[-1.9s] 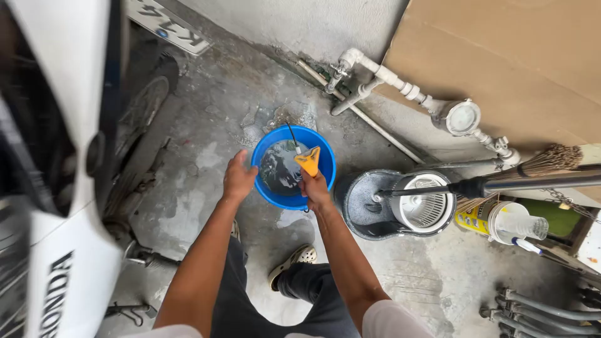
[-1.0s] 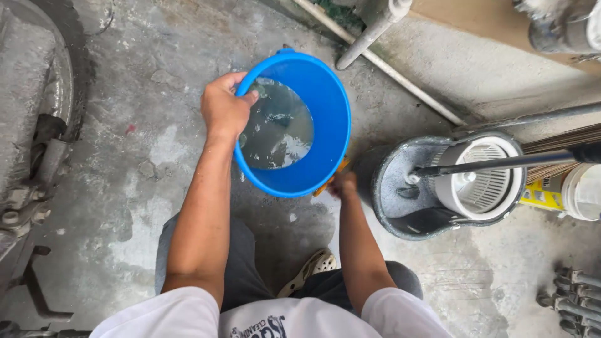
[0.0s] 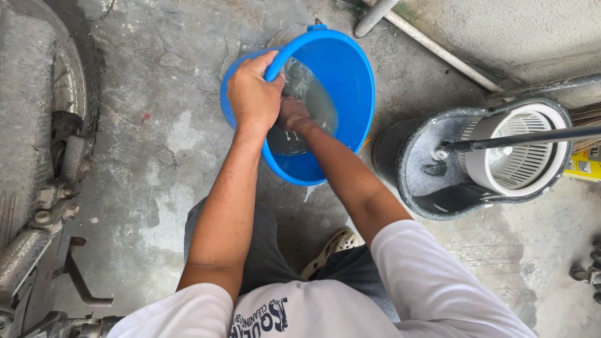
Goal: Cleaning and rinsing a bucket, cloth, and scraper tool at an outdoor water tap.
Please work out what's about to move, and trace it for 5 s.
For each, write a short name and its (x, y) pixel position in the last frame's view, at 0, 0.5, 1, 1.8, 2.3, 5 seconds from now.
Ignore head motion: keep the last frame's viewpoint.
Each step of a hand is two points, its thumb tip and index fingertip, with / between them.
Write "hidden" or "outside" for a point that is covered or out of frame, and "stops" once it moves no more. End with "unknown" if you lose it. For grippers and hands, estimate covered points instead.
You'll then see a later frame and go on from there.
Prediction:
blue plastic bucket: (305, 105) (308, 95) (278, 83) (292, 82) (304, 77) (354, 50)
green cloth: hidden (417, 90) (348, 133) (352, 138) stops
left hand: (282, 76)/(277, 53) (270, 67)/(264, 46) (265, 60)/(252, 35) (365, 63)/(344, 37) (376, 74)/(366, 42) unknown
right hand: (272, 117)/(276, 106) (450, 98)/(457, 66) (361, 130)/(363, 116) (346, 126)/(347, 130) (359, 120)/(356, 128) outside

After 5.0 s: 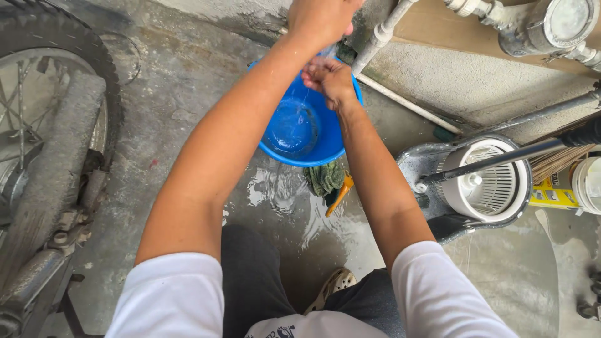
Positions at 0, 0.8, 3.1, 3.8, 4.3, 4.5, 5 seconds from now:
blue plastic bucket: (302, 117) (302, 117) (302, 117) (302, 117) (287, 124) (296, 119) (252, 127)
right hand: (310, 68)/(308, 67) (338, 41)/(326, 54) outside (498, 329)/(489, 330) (311, 186)/(311, 182) (286, 168)/(297, 168) (305, 138)/(297, 141)

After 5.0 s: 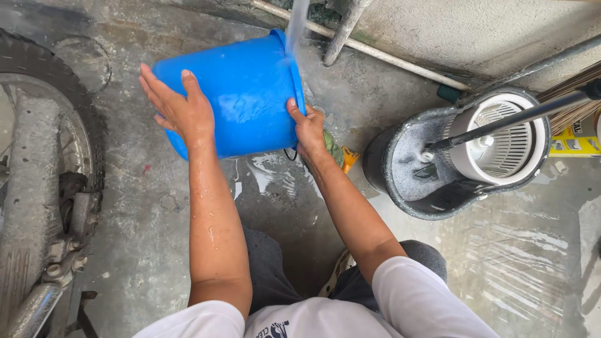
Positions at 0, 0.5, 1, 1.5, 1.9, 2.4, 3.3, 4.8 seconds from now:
blue plastic bucket: (233, 97) (219, 95) (300, 81) (298, 91) (298, 91) (298, 91) (298, 91) (292, 87)
left hand: (184, 72)/(139, 66) (216, 68)/(172, 56) (245, 96)/(237, 59) (260, 67)/(252, 50) (283, 64)/(294, 77) (294, 70)/(296, 72) (303, 72)/(303, 71) (243, 87)/(226, 62)
right hand: (290, 100)/(283, 104) (266, 97)/(268, 106) (260, 114)/(261, 103) (303, 8)/(295, 11) (297, 37)/(293, 61) (306, 35)/(304, 56) (303, 40)/(302, 50) (304, 22)/(298, 31)

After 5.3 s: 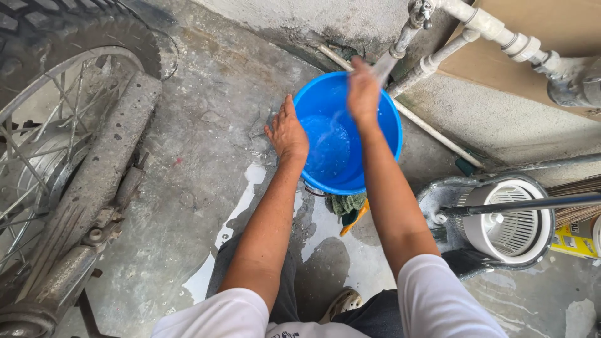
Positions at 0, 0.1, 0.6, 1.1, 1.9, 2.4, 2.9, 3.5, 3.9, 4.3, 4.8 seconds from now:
blue plastic bucket: (345, 133) (344, 132) (344, 132) (327, 121) (269, 125) (317, 108) (342, 123) (344, 134) (343, 133) (345, 126) (360, 123)
left hand: (293, 120)/(285, 93) (292, 121)/(286, 94) (292, 114)/(293, 86) (279, 83)/(257, 44) (302, 86)/(292, 56) (305, 74)/(285, 60) (284, 114)/(287, 82) (295, 107)/(293, 85) (295, 107)/(291, 86) (298, 103)/(287, 85) (232, 73)/(221, 59)
right hand: (356, 71)/(355, 61) (357, 73)/(358, 64) (345, 86)/(341, 88) (326, 173)/(334, 173) (328, 132)/(321, 132) (302, 137)/(309, 135) (328, 119)/(327, 113) (364, 89)/(354, 86) (296, 117)/(280, 123) (353, 186)/(349, 183) (338, 153)/(344, 151)

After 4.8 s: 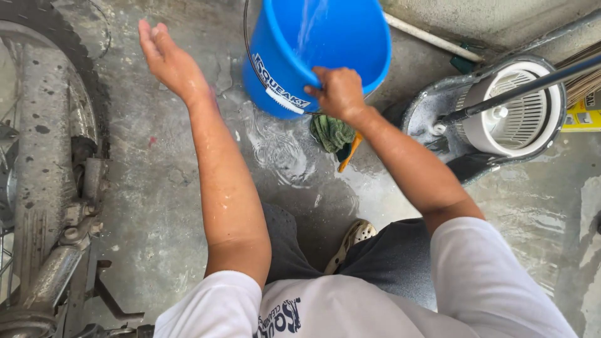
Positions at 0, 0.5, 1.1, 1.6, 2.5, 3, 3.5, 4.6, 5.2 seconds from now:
blue plastic bucket: (316, 49) (284, 60) (215, 51) (219, 60) (137, 63) (170, 81) (150, 86) stops
orange scraper: (351, 150) (351, 150) (351, 150) (351, 150) (351, 150) (351, 150) (342, 126) (274, 88) (285, 86)
green cloth: (332, 131) (332, 131) (332, 131) (332, 131) (278, 91) (246, 63) stops
dark green scouring pad: (343, 153) (343, 153) (343, 153) (343, 153) (305, 120) (269, 102) stops
left hand: (156, 30)/(140, 17) (161, 31)/(148, 15) (151, 6)/outside (218, 24)/outside (110, 101)/(69, 72) (121, 100)/(95, 73) (172, 60)/(135, 35) (200, 52)/(157, 23) (196, 48)/(153, 19)
right hand: (304, 91)/(309, 87) (308, 59)/(312, 55) (301, 53)/(283, 60) (227, 103)/(240, 103) (307, 68)/(309, 70) (321, 51)/(319, 51) (343, 131)/(359, 121) (283, 96)/(300, 76) (295, 80)/(285, 81)

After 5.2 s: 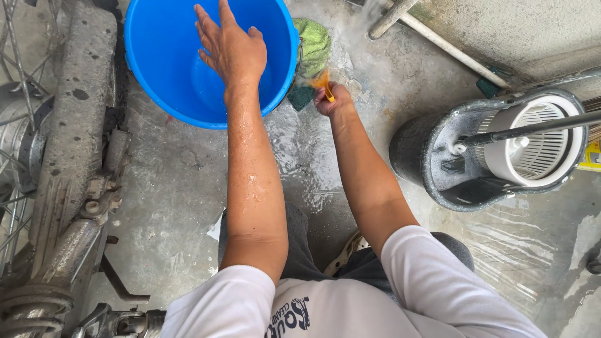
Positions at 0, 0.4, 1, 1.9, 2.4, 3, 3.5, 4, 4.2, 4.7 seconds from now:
orange scraper: (324, 85) (325, 85) (332, 54) (267, 85) (240, 98) stops
dark green scouring pad: (300, 97) (300, 97) (309, 102) (321, 110) (330, 71) (341, 72) (349, 60) (364, 64) (367, 65) (356, 68)
left hand: (252, 33)/outside (297, 35)/(287, 14) (332, 53)/(331, 42) (234, 69)/(223, 54) (255, 37)/(230, 22) (281, 41)/(259, 26) (335, 61)/(332, 58) (351, 53)/(352, 56) (338, 49)/(350, 67) (351, 63)/(350, 58)
right hand: (326, 82)/(316, 81) (330, 82)/(318, 79) (335, 51)/(327, 55) (326, 90)/(327, 93) (341, 59)/(339, 58) (355, 57)/(353, 56) (363, 50)/(362, 46) (379, 65)/(382, 59) (382, 66)/(381, 57) (360, 64)/(365, 54)

